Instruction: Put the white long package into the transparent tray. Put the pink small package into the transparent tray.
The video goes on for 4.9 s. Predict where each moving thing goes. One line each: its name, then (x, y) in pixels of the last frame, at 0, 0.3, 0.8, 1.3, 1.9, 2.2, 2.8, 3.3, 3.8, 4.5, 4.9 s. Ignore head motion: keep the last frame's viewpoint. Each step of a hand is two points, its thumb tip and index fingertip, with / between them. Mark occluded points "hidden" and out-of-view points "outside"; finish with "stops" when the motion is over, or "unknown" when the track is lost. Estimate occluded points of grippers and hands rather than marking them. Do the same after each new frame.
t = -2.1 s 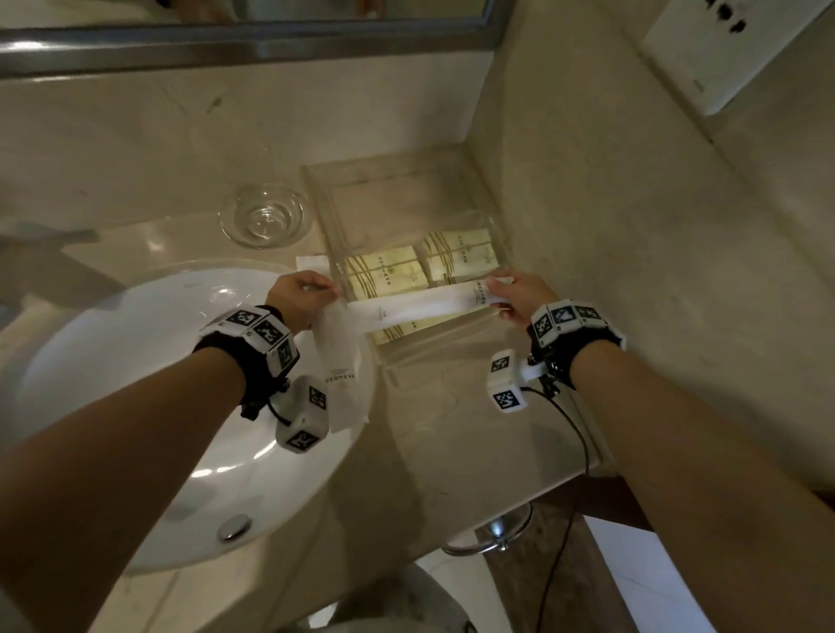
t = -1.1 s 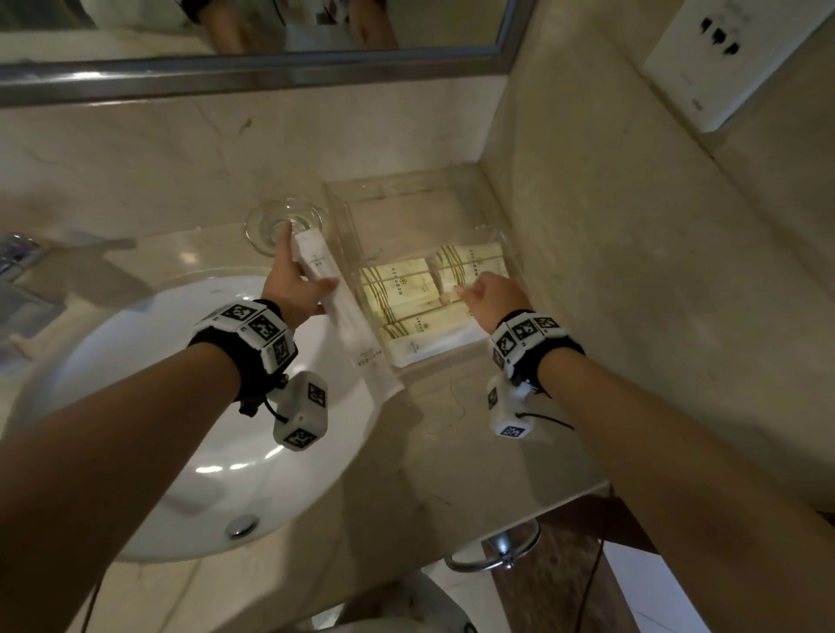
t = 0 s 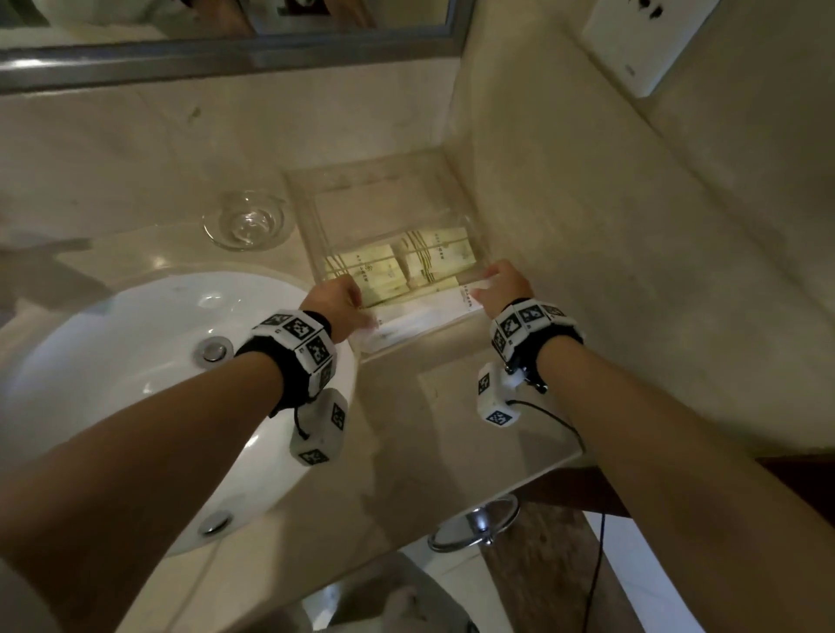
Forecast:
small pink and white package: hidden hidden hidden hidden outside outside outside (238, 339) (394, 295) (376, 304) (378, 303)
left hand: (375, 319)/(358, 307) (371, 332)/(363, 322) (209, 292)/(214, 297) outside outside outside outside (207, 336)/(198, 328) (333, 305)/(340, 292) (337, 293)/(339, 291) (340, 295)/(341, 294)
right hand: (477, 290)/(487, 276) (474, 295)/(471, 283) (309, 256)/(313, 264) outside outside outside outside (273, 328)/(269, 327) (423, 289)/(421, 285) (401, 288)/(400, 290) (403, 295)/(410, 299)

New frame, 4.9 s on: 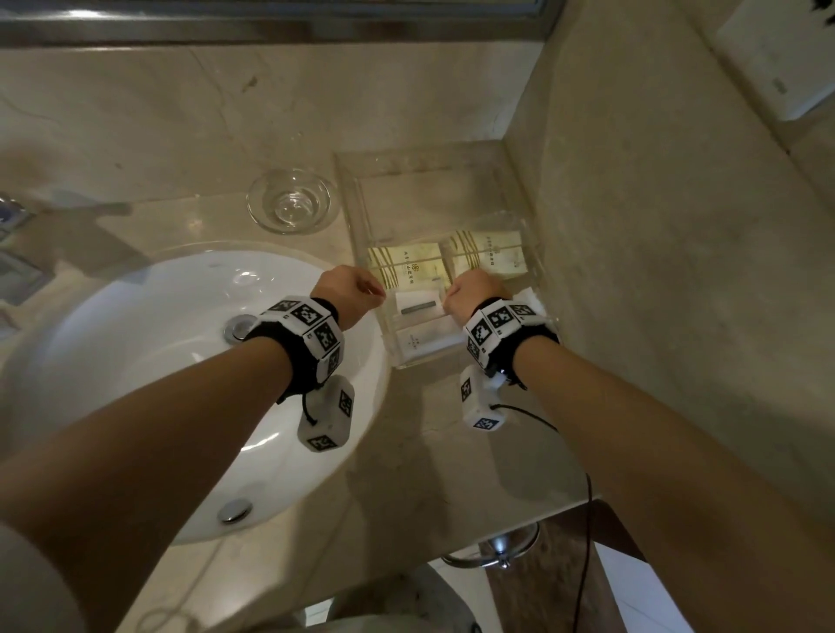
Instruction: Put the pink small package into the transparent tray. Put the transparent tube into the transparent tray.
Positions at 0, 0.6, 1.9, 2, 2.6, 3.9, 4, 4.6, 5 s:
translucent packet with tube and dark razor: outside outside outside outside (36, 346) (398, 283) (408, 286) (487, 276) (478, 283)
left hand: (382, 294)/(383, 292) (211, 286)/(212, 296) outside outside (19, 325)/(1, 339) (364, 268)/(354, 287) (377, 275)/(368, 292) (417, 294)/(421, 289) (416, 304)/(422, 305)
right hand: (446, 300)/(451, 304) (252, 277)/(265, 295) outside outside (58, 349)/(49, 343) (440, 265)/(436, 278) (450, 272)/(449, 280) (539, 254)/(534, 265) (525, 258)/(522, 271)

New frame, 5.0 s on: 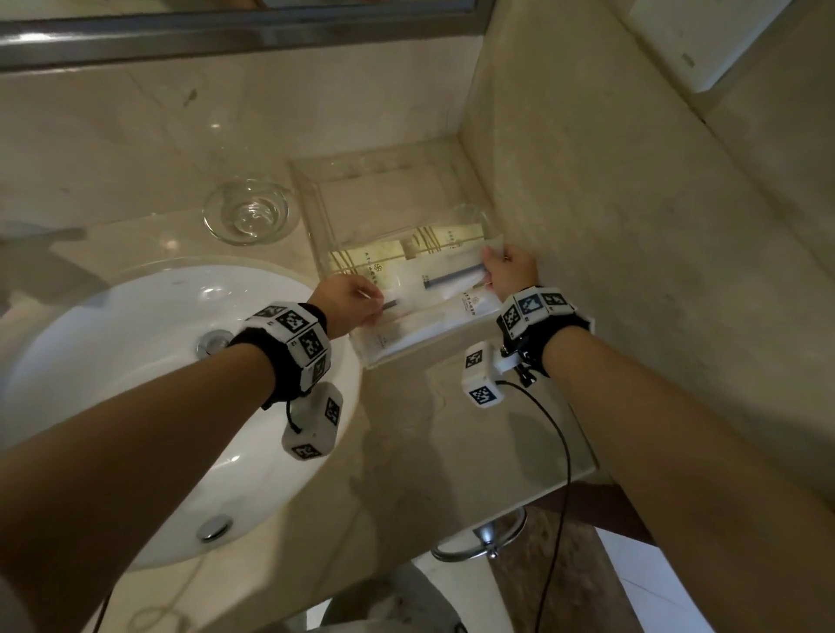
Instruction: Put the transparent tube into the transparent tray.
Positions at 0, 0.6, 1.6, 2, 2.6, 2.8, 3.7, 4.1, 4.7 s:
translucent packet with tube and dark razor: (440, 277) (438, 282) (425, 285) hidden hidden hidden (473, 278) stops
left hand: (380, 303)/(385, 303) (375, 301)/(383, 294) (355, 275)/(364, 277) (348, 266)/(354, 272) (347, 269)/(354, 274) (345, 269)/(352, 274) (424, 277)/(429, 270) (431, 278)/(430, 274) (433, 282)/(430, 269)
right hand: (485, 248)/(483, 261) (484, 254)/(479, 247) (445, 273)/(436, 278) (421, 257)/(417, 260) (418, 274)/(412, 278) (413, 277)/(407, 279) (466, 267)/(459, 270) (467, 273)/(455, 274) (455, 276)/(458, 283)

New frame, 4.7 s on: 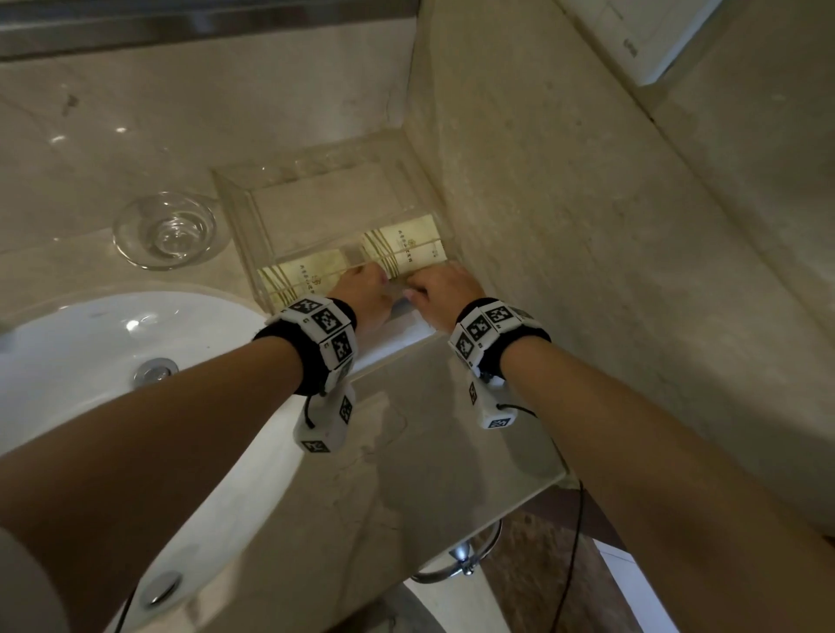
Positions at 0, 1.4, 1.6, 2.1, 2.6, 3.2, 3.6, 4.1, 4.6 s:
translucent packet with tube and dark razor: (402, 305) (402, 305) (402, 305) (402, 305) (388, 316) (398, 307) (396, 303) (375, 217) (375, 217)
left hand: (384, 294)/(382, 278) (311, 329)/(312, 315) (302, 340)/(303, 316) (295, 337)/(296, 315) (358, 310)/(365, 287) (389, 298)/(374, 268) (375, 291)/(374, 266) (338, 330)/(341, 333) (342, 363)/(335, 348)
right hand: (408, 286)/(412, 292) (374, 316)/(360, 298) (367, 319)/(353, 305) (372, 308)/(362, 295) (420, 305)/(426, 284) (406, 296)/(408, 268) (404, 288)/(406, 275) (431, 330)/(435, 326) (441, 341)/(443, 337)

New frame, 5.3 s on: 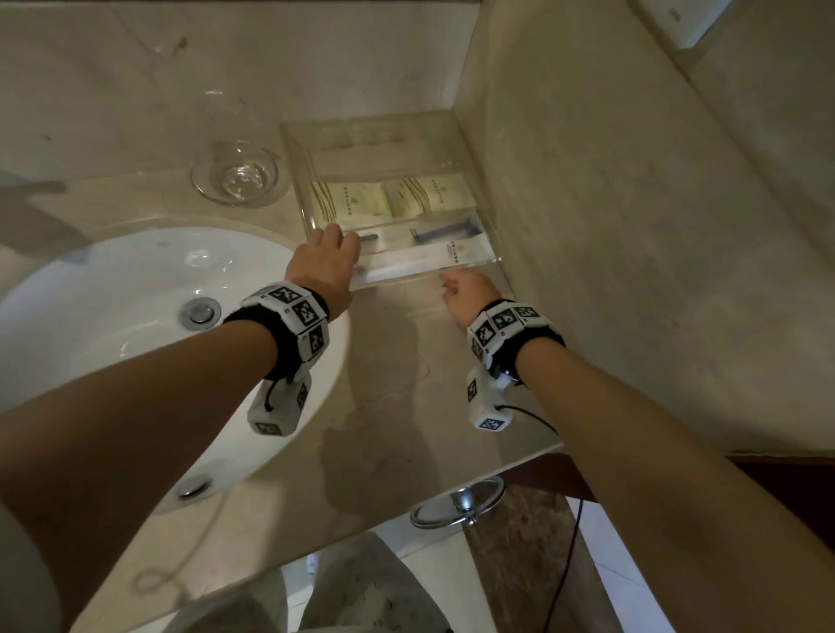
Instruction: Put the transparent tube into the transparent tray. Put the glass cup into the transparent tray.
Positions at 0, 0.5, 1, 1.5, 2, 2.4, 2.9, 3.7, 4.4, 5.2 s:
transparent tray: (399, 228) (391, 195) (384, 180) stops
shallow glass cup: (240, 174) (240, 174) (240, 174) (240, 174) (240, 174) (220, 182) (41, 318) outside outside (299, 191)
small round white soap: hidden hidden hidden hidden outside outside hidden hidden outside (274, 188)
left hand: (342, 289)/(349, 254) (327, 251)/(338, 199) (329, 242)/(324, 187) (183, 231)/(167, 202) (39, 300)/(37, 284) outside outside outside outside (221, 229)/(209, 192)
right hand: (446, 290)/(440, 278) (427, 258)/(429, 240) (418, 252)/(419, 237) (273, 225)/(271, 235) (238, 201)/(226, 218) (235, 213)/(213, 212) (90, 337)/(73, 346) outside outside (313, 231)/(306, 231)

